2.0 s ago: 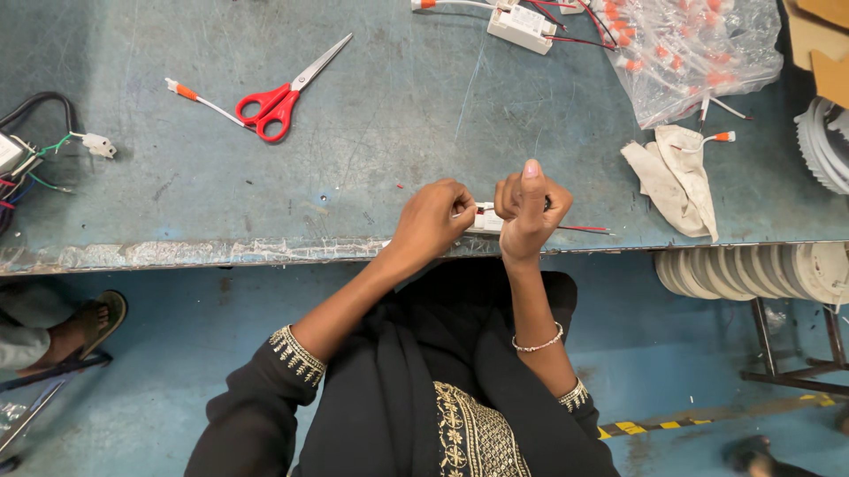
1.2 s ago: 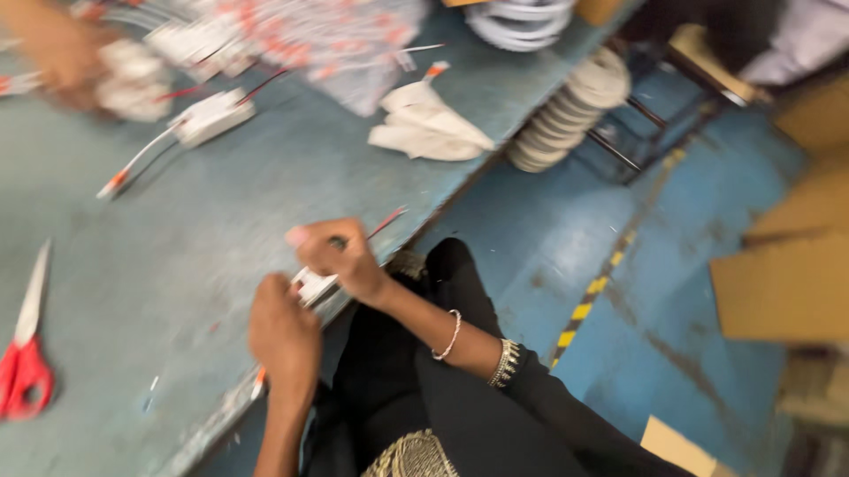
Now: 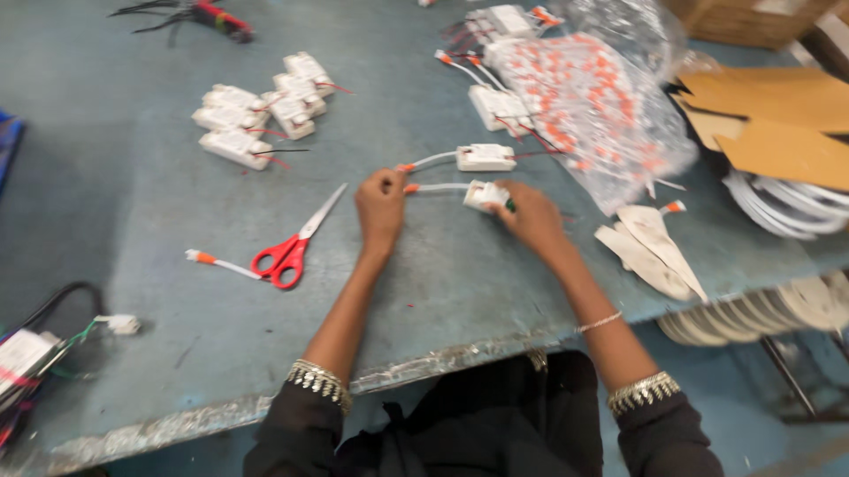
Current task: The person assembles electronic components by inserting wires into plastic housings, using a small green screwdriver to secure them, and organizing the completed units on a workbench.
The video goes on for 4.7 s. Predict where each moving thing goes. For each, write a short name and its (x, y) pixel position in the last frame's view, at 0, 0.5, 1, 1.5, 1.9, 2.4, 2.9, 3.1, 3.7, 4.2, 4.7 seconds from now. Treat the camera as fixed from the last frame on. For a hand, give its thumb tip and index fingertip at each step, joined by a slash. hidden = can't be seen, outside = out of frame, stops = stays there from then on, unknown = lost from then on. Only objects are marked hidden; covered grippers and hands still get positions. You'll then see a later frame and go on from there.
green screwdriver: (509, 204) (467, 128) (387, 167) (375, 162) (378, 157) (380, 156) (382, 159) (382, 161) (385, 158) (387, 151) (377, 146)
white LED driver with orange connector: (487, 197) (432, 126) (325, 130) (325, 130) (325, 130) (325, 130) hidden hidden hidden hidden hidden
white LED driver: (308, 73) (308, 73) (308, 73) (308, 73) (308, 73) (308, 73) (308, 73) (308, 73) (307, 57) (353, 71) (477, 131)
white LED driver: hidden hidden hidden hidden hidden (288, 73) (288, 73) (288, 73) (286, 69) (325, 82) (449, 139)
white LED driver: hidden hidden hidden hidden hidden (295, 97) (295, 97) (295, 97) (296, 96) (346, 106) (470, 168)
white LED driver: (228, 118) (228, 118) (228, 118) (228, 118) (228, 118) (244, 119) (250, 120) (250, 120) (251, 120) (311, 130) (446, 188)
white LED driver: (236, 147) (236, 147) (236, 147) (236, 147) (236, 147) (274, 137) (284, 137) (284, 137) (283, 135) (343, 141) (469, 206)
left hand: (403, 164)/(400, 188) (446, 184)/(411, 150) (411, 170)/(408, 162) (398, 162)/(399, 155) (401, 158)/(404, 151) (405, 158)/(408, 153) (407, 162)/(410, 155) (409, 163)/(411, 156) (413, 162)/(414, 156) (416, 156)/(416, 153) (406, 151)/(405, 145)
right hand: (490, 207)/(499, 184) (441, 112)/(441, 134) (367, 120)/(379, 81) (267, 167)/(241, 67) (275, 114)/(276, 108) (304, 85)/(304, 79) (299, 78)/(328, 42) (292, 73)/(310, 48) (291, 74)/(306, 87) (355, 87)/(370, 94) (490, 164)/(496, 167)

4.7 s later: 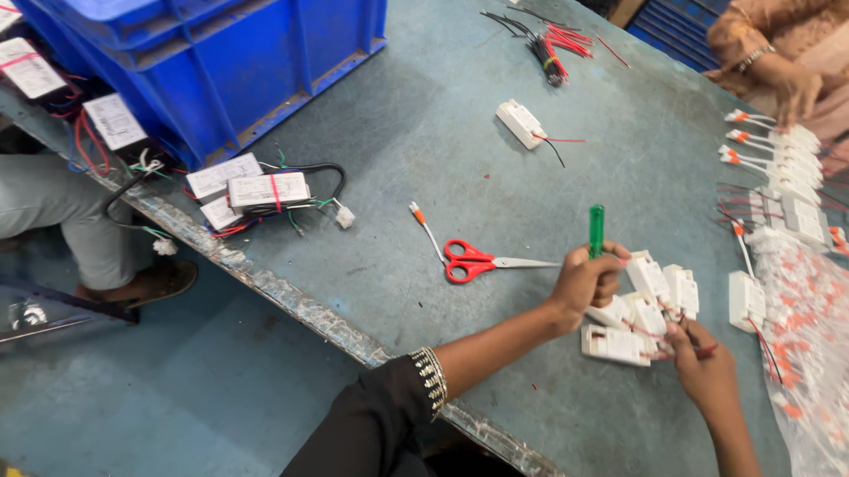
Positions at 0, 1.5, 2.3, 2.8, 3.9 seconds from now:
green screwdriver: (596, 240) (579, 255) (581, 254) (592, 306) (578, 291)
white LED driver: (681, 290) (692, 366) (692, 366) (692, 366) (677, 348)
white LED driver: (647, 276) (659, 390) (600, 365) (623, 382) (620, 385)
white LED driver: (645, 314) (650, 412) (610, 394) (629, 410) (631, 415)
white LED driver: (609, 311) (587, 406) (587, 420) (591, 428) (605, 435)
white LED driver: (617, 344) (608, 454) (618, 461) (619, 475) (604, 470)
left hand: (619, 263)/(621, 258) (595, 282)/(597, 278) (597, 282)/(601, 277) (603, 326)/(610, 326) (596, 304)/(600, 311)
right hand: (671, 328)/(672, 334) (634, 427)/(672, 378) (612, 472)/(598, 349) (584, 473)/(617, 401) (665, 361)/(685, 338)

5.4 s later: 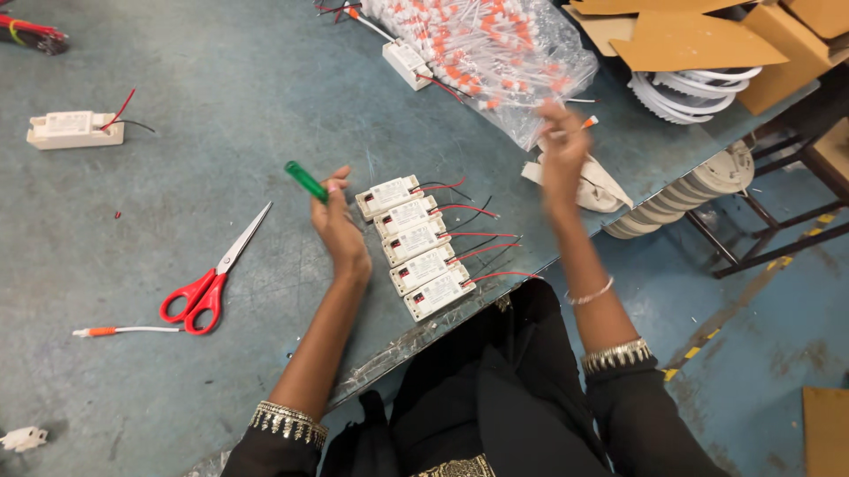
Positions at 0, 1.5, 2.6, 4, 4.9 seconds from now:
green screwdriver: (314, 188) (322, 179) (326, 179) (553, 186) (553, 311)
bunch of white cables with orange connectors: hidden hidden (578, 110) (478, 172) (478, 172)
clear plastic bag of connector cables: (491, 53) (480, 41) (568, 144) stops
left hand: (331, 183)/(343, 185) (337, 175)/(349, 176) (342, 177)/(354, 179) (421, 202)/(444, 205) (509, 322)/(515, 312)
right hand: (540, 128)/(538, 108) (521, 89)/(507, 62) (569, 108)/(566, 110) (528, 206)/(540, 201) (520, 309)/(516, 314)

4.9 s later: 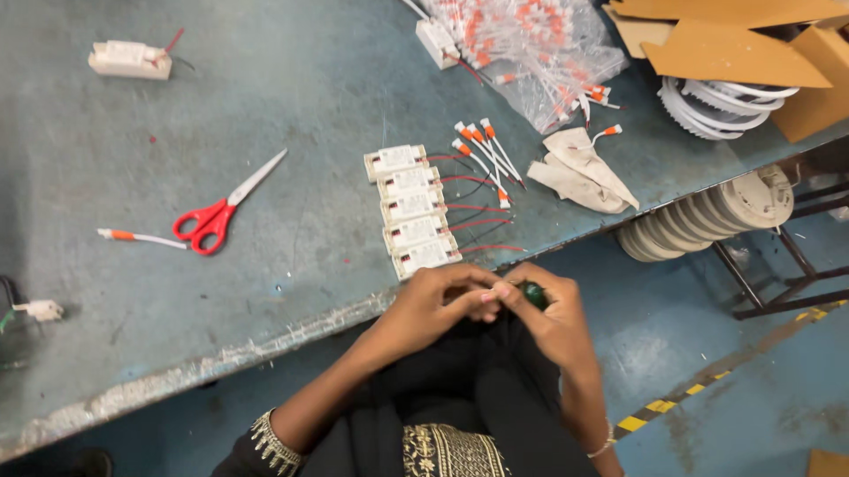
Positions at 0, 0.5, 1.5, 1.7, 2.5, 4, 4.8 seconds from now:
green screwdriver: (532, 294) (524, 294) (499, 300) (510, 294) (509, 294) (481, 260) (451, 238)
white cable with orange connector: (491, 291) (466, 298) (461, 295) (459, 294) (450, 305) (393, 280) (395, 280)
left hand: (486, 296)/(494, 289) (461, 301)/(470, 300) (462, 293)/(466, 294) (458, 295)/(460, 294) (451, 306)/(454, 307) (407, 266)/(403, 261) (412, 266)/(405, 263)
right hand: (500, 287)/(497, 292) (490, 288)/(483, 283) (478, 295)/(485, 298) (482, 294)/(479, 288) (485, 296)/(477, 296) (488, 220)/(480, 252) (459, 203)/(470, 243)

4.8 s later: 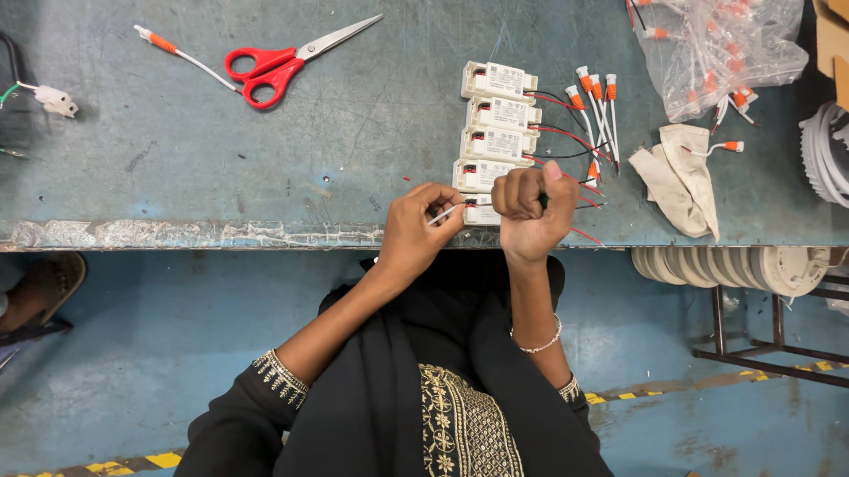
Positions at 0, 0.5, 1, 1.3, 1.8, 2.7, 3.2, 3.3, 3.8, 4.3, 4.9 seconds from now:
green screwdriver: (528, 201) (527, 200) (529, 197) (530, 195) (522, 192) (514, 194) stops
white cable with orange connector: (440, 216) (441, 216) (444, 214) (443, 213) (449, 218) (433, 231) (431, 233) (431, 234) (434, 222) (399, 224) (398, 215)
left hand: (465, 209)/(457, 202) (464, 211)/(456, 203) (463, 208)/(456, 200) (464, 206)/(456, 198) (469, 203)/(460, 193) (464, 207)/(463, 193) (465, 210)/(464, 199) (465, 208)/(461, 201) (459, 204)/(452, 198) (457, 202)/(453, 196) (455, 188)/(445, 193)
right hand: (558, 167)/(543, 214) (550, 167)/(538, 212) (555, 163)/(541, 205) (559, 164)/(544, 206) (544, 159)/(535, 201) (530, 161)/(526, 202) (526, 163)/(525, 202) (526, 163)/(523, 204) (528, 163)/(524, 204) (522, 161)/(519, 200) (521, 164)/(517, 201)

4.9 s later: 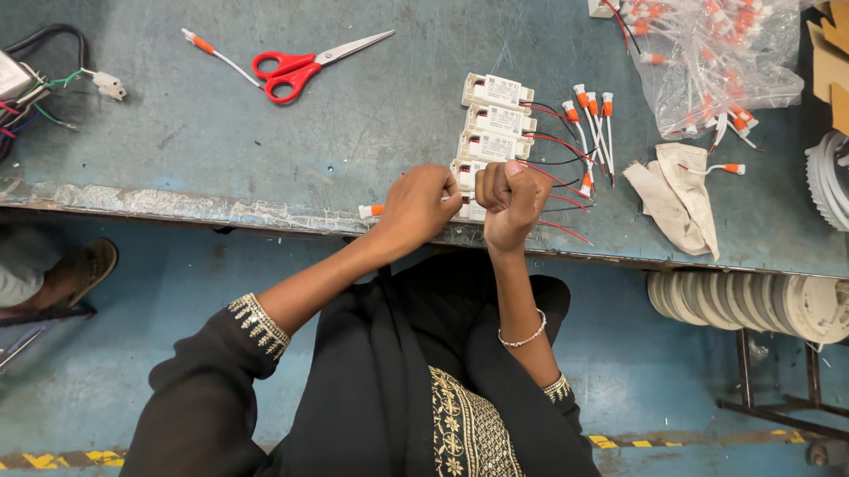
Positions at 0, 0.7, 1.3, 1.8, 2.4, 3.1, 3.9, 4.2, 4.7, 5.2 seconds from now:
green screwdriver: (503, 196) (542, 201) (558, 269) (601, 198) (615, 236) (526, 219) (517, 190) (528, 217) (533, 200) (516, 201)
white LED driver: (476, 176) (476, 176) (476, 176) (476, 176) (476, 176) (476, 176) (481, 181) (487, 209) stops
white LED driver: (476, 211) (484, 209) (475, 182) outside outside hidden hidden hidden hidden hidden
white cable with orange connector: (395, 209) (397, 207) (409, 186) outside outside outside outside hidden hidden hidden
white cable with orange connector: hidden hidden hidden (596, 169) (555, 194) (480, 190) (437, 179) (442, 201) (445, 213) (444, 214)
left hand: (455, 193)/(445, 198) (461, 195)/(449, 193) (436, 169)/(434, 173) outside (556, 203)/(558, 188) (479, 195)/(481, 197) (447, 179)/(449, 182) (456, 200)/(458, 201) (463, 209)/(460, 204) (462, 211)/(459, 204)
right hand: (513, 166)/(510, 204) (506, 191)/(516, 195) (519, 250)/(526, 225) (590, 185)/(597, 184) (577, 203)/(581, 200) (504, 191)/(493, 186) (489, 184)/(499, 167) (503, 203)/(509, 196) (580, 165)/(549, 214) (541, 166)/(529, 212)

